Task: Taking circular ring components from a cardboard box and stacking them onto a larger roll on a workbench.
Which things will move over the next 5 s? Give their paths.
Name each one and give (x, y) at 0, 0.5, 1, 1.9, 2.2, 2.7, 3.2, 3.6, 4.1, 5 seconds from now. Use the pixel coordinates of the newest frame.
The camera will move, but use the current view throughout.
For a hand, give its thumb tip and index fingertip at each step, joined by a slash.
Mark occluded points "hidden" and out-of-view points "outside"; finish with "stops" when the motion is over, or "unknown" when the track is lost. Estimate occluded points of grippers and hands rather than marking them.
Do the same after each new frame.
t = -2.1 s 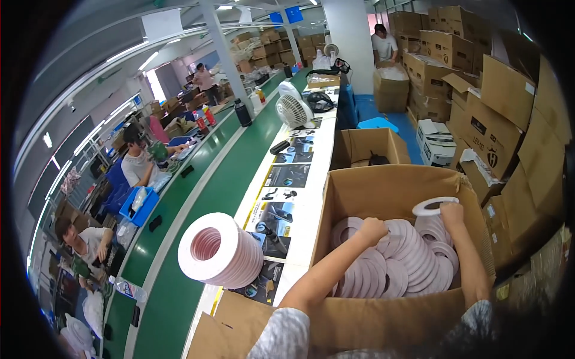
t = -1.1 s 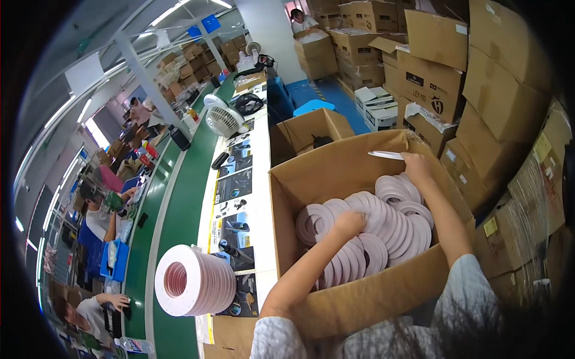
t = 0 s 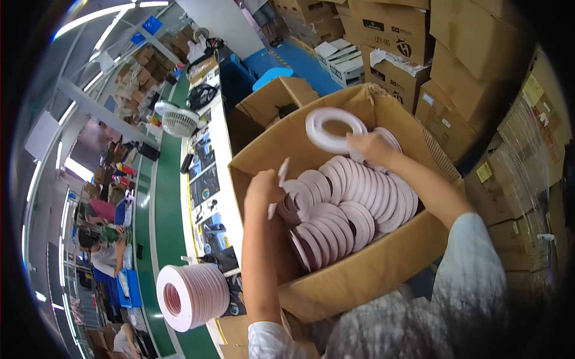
white plastic ring: (335, 130) (330, 140) (319, 204) (331, 155) (237, 148) (170, 273) (176, 293) (176, 284) hidden hidden
thin pale pink plastic ring: (279, 186) (277, 189) (309, 198) (332, 153) (242, 143) (174, 269) (179, 291) hidden hidden hidden
left hand: (276, 189)/(273, 186) (270, 194)/(269, 191) (307, 180)/(316, 187) (284, 169)/(288, 173) (293, 181)/(291, 183) (287, 177)/(282, 167) (294, 194)/(295, 193) (305, 203)/(303, 203) (334, 233)/(330, 205) (323, 237)/(304, 218)
right hand: (359, 142)/(352, 137) (351, 145)/(348, 144) (333, 186)/(324, 182) (332, 135)/(321, 121) (233, 135)/(229, 113) (170, 261)/(168, 243) (174, 282)/(176, 268) (243, 201)/(256, 190) (347, 205)/(343, 193) (350, 196)/(347, 188)

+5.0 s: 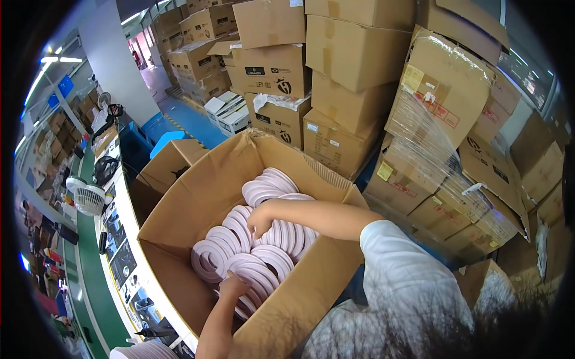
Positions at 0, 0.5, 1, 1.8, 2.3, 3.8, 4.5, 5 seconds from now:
white plastic ring: hidden hidden hidden (221, 259) (229, 243) (245, 242) (243, 229) (242, 224)
thin pale pink plastic ring: hidden hidden hidden (220, 261) (228, 244) (238, 250) (240, 244) (233, 244)
left hand: (251, 285)/(227, 272) (235, 287)/(218, 275) (224, 278)/(203, 270) (208, 240)/(197, 233) (220, 235)/(215, 232) (221, 245)/(217, 235) (219, 243)/(213, 232) (213, 239)/(207, 231)
right hand: (260, 238)/(256, 232) (260, 237)/(257, 230) (259, 234)/(260, 228) (253, 236)/(258, 230) (239, 256)/(249, 251) (231, 234)/(236, 241) (229, 219)/(238, 233) (234, 216)/(239, 227)

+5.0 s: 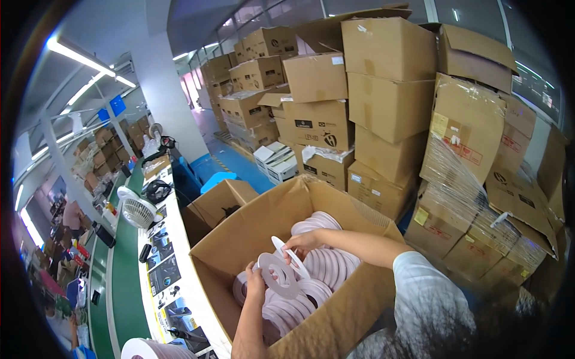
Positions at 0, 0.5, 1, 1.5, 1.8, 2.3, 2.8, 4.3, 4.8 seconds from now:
white plastic ring: (290, 257) (285, 233) (280, 209) (282, 220) (285, 226) (288, 212) (283, 208) (280, 209) (283, 198)
thin pale pink plastic ring: (278, 276) (276, 275) (274, 276) (272, 275) (269, 270) (256, 259) (247, 254) (247, 259) (240, 255)
left hand: (260, 268)/(254, 262) (258, 267)/(253, 261) (257, 268)/(251, 262) (254, 268)/(250, 262) (245, 265)/(247, 257) (231, 258)/(235, 251) (249, 257)/(247, 250) (246, 258)/(252, 260) (253, 271)/(250, 271)
right hand: (284, 248)/(287, 259) (284, 235)/(280, 237) (284, 222)/(280, 217) (290, 207)/(285, 216) (287, 218)/(284, 222) (289, 214)/(286, 213) (287, 216)/(284, 212) (291, 206)/(287, 211) (298, 221)/(291, 217)

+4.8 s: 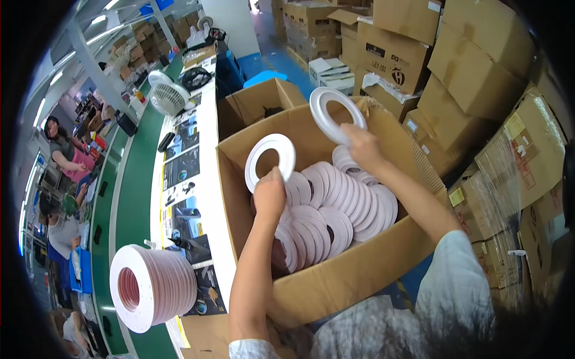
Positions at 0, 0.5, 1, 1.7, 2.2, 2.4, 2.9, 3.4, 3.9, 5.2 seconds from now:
white plastic ring: (338, 115) (327, 136) (314, 148) (364, 89) (350, 102) (352, 117) (336, 203) (307, 207) (317, 193) (131, 275)
thin pale pink plastic ring: (270, 163) (271, 196) (277, 198) (295, 149) (305, 177) (293, 162) (300, 192) (305, 206) (318, 192) (138, 264)
left hand: (278, 184)/(275, 184) (276, 206)/(279, 203) (266, 196)/(268, 193) (297, 163)/(298, 161) (301, 178)/(300, 178) (283, 166)/(283, 164) (287, 169)/(294, 180) (306, 173)/(320, 186) (317, 166)/(325, 174) (299, 163)/(298, 161)
right hand: (347, 145)/(340, 138) (343, 160)/(340, 158) (339, 166)/(335, 163) (385, 113)/(382, 104) (372, 122)/(370, 113) (371, 127)/(368, 116) (338, 186)/(330, 177) (323, 199)/(321, 191) (328, 172)/(319, 149) (134, 258)/(132, 224)

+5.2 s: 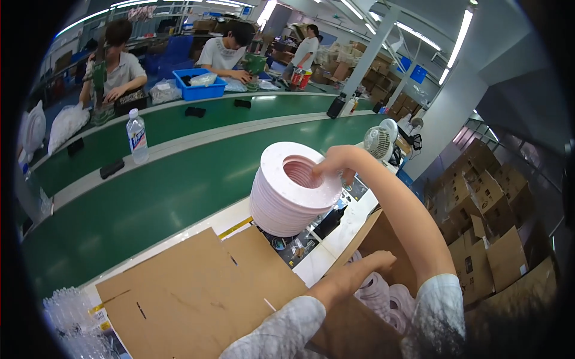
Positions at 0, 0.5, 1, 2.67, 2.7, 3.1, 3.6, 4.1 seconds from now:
white plastic ring: (302, 173) (303, 171) (305, 170) (321, 173) (319, 175) (301, 178) (307, 173) (307, 173)
left hand: (389, 267)/(389, 265) (396, 259)/(397, 256) (387, 266)/(389, 264) (396, 243)/(399, 238) (398, 242)/(401, 238) (395, 264)/(398, 261) (353, 259)/(344, 257) (238, 155)/(248, 154)
right hand: (318, 175)/(331, 164) (307, 170)/(304, 144) (315, 184)/(302, 186) (316, 188)/(310, 188) (318, 187)/(311, 187) (323, 169)/(304, 169) (374, 196)/(363, 191) (306, 211)/(306, 204)

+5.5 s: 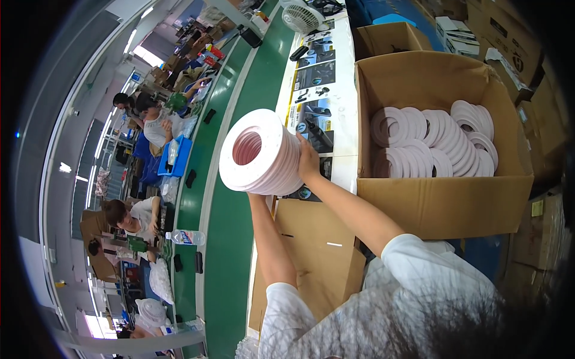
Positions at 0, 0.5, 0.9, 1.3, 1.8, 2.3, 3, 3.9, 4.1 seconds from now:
left hand: (259, 165)/(252, 154) (258, 170)/(250, 159) (241, 173)/(239, 163) (234, 174)/(236, 160) (226, 177)/(229, 163) (219, 178)/(228, 159) (210, 176)/(221, 154) (195, 184)/(203, 161) (194, 166)/(191, 141)
right hand: (304, 141)/(297, 135) (305, 143)/(295, 135) (298, 135)/(287, 129) (300, 133)/(287, 128) (294, 128)/(282, 123) (288, 123)/(274, 122) (286, 108)/(269, 108) (278, 104)/(269, 100) (327, 53)/(311, 57)

